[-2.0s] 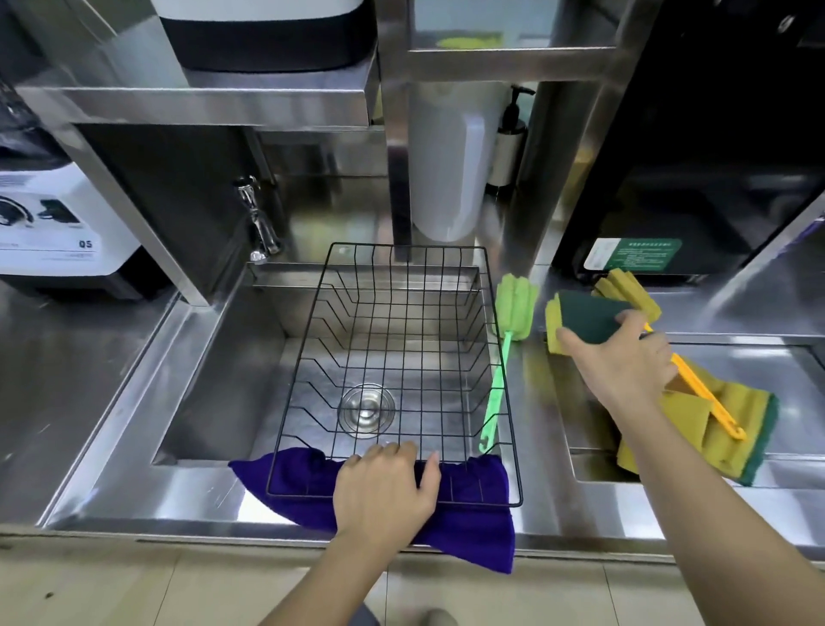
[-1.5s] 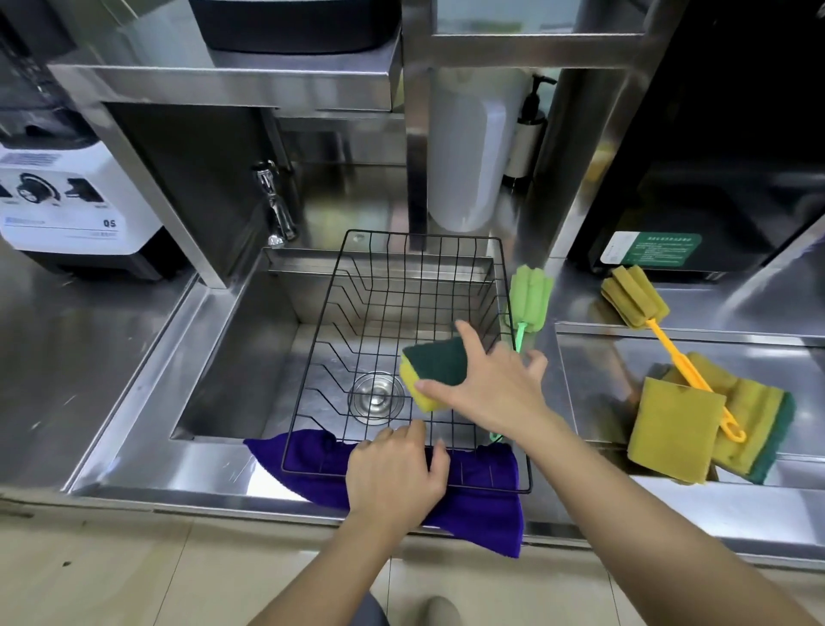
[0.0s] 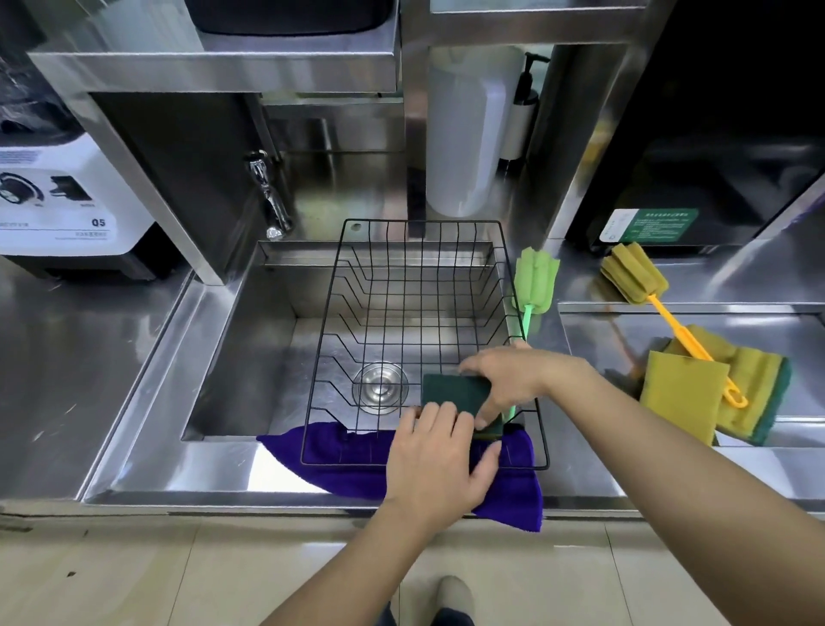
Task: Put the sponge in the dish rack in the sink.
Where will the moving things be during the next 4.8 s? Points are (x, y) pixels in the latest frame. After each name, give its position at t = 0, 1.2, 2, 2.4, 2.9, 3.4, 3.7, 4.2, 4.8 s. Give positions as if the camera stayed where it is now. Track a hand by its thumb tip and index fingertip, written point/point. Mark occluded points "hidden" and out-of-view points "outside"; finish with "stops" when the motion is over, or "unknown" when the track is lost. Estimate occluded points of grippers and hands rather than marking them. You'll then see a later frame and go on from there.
yellow and green sponge: (682, 395) (564, 296) (452, 353) (455, 354) stops
yellow and green sponge: (754, 395) (754, 395) (754, 395) (754, 395) (754, 395) (750, 394) (814, 333) (569, 249) (445, 291)
left hand: (490, 438)/(457, 438) (569, 445)/(515, 434) (513, 427)/(471, 436) (514, 427)/(477, 427) (570, 449)/(550, 409) (568, 437)/(553, 403) (568, 432)/(554, 383) (529, 462)/(520, 411) (511, 470)/(494, 444)
right hand: (471, 424)/(458, 369) (544, 277)/(591, 233) (474, 364)/(474, 341) (472, 360)/(480, 353) (647, 305)/(659, 287) (723, 368)/(758, 389) (767, 330)/outside (543, 269)/(594, 217) (443, 321)/(447, 268)

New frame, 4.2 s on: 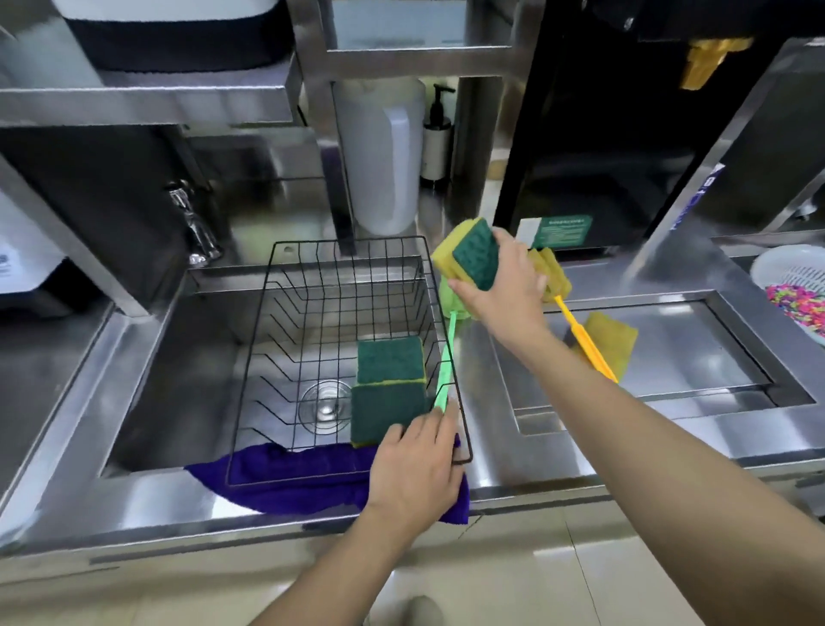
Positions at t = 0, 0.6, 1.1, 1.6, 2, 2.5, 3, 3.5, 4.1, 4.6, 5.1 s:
yellow and green sponge: (468, 256) (371, 305) (376, 323) (385, 324) stops
yellow and green sponge: (603, 345) (603, 345) (603, 345) (603, 345) (603, 345) (580, 342) (530, 252) (382, 272) (375, 292) stops
left hand: (454, 458)/(445, 411) (438, 468)/(425, 446) (444, 470)/(425, 443) (484, 460)/(458, 410) (482, 460)/(452, 392) (485, 446)/(455, 381) (455, 436)/(412, 435) (447, 434)/(405, 435) stops
right hand: (451, 275)/(491, 226) (372, 333)/(373, 282) (391, 325)/(389, 322) (486, 286)/(484, 273) (614, 339)/(649, 355) (563, 343)/(605, 349) (526, 258)/(554, 258) (405, 292)/(404, 262) (394, 301)/(390, 280) (401, 293)/(389, 286) (406, 297)/(393, 285)

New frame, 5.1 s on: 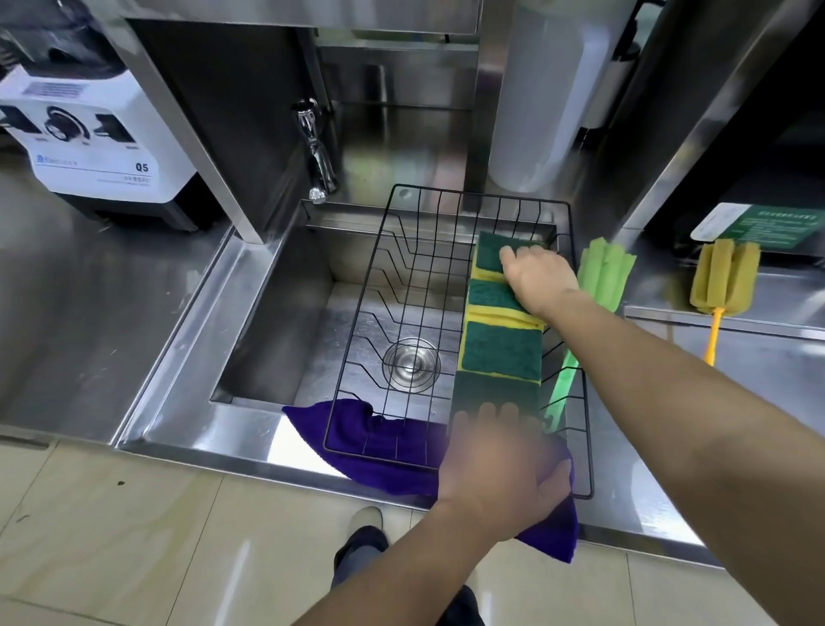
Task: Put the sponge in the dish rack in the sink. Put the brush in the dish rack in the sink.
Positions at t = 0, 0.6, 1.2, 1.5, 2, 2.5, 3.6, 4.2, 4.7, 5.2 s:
green sponge brush: (586, 323) (586, 323) (586, 323) (586, 323) (586, 323) (641, 304) (408, 322) stops
yellow brush with orange handle: (715, 321) (715, 321) (715, 321) (715, 321) (715, 321) (715, 321) (715, 321) (715, 321) (711, 330) (707, 254)
left hand: (559, 460)/(514, 440) (557, 458)/(512, 442) (557, 457)/(513, 443) (555, 456)/(512, 442) (556, 456)/(511, 446) (556, 456)/(509, 449) (540, 460)/(539, 415) (539, 449)/(491, 438) (538, 443)/(492, 426) (533, 443)/(487, 418)
right hand: (532, 274)/(519, 257) (495, 325)/(511, 296) (499, 315)/(507, 311) (492, 317)/(506, 301) (614, 292)/(638, 305) (638, 299)/(642, 305) (420, 343)/(411, 338) (604, 266)/(593, 269) (689, 361)/(699, 371) (682, 283)/(669, 306)

